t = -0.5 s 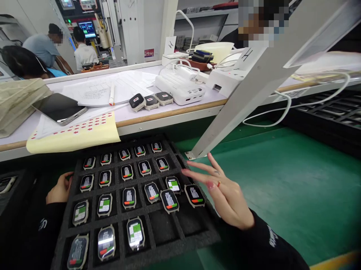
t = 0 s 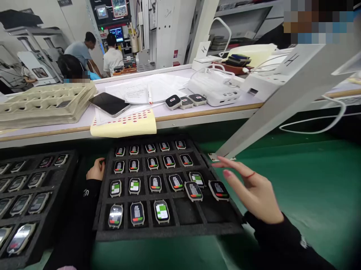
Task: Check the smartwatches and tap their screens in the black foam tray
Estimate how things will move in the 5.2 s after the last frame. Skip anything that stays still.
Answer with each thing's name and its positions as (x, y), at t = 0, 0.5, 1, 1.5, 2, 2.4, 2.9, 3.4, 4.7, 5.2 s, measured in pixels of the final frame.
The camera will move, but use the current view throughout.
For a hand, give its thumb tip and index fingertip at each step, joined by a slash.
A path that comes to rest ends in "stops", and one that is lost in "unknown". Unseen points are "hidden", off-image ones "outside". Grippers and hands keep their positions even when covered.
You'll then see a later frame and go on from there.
right hand: (221, 171)/(214, 157) (191, 194)/(183, 172) (181, 198)/(171, 176) (165, 202)/(150, 179) (160, 219)/(141, 196) (147, 242)/(127, 220) (126, 249)/(108, 225) (142, 223)/(124, 202) (135, 196)/(117, 175) (124, 250)/(103, 221)

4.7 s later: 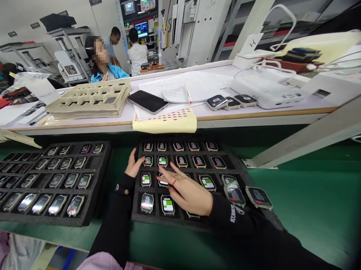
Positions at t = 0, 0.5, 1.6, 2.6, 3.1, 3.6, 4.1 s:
right hand: (172, 187)/(157, 165) (163, 230)/(143, 203) (191, 177)/(178, 155) (194, 178)/(183, 154) (211, 169)/(205, 145) (216, 171)/(209, 147) (244, 165)/(240, 142)

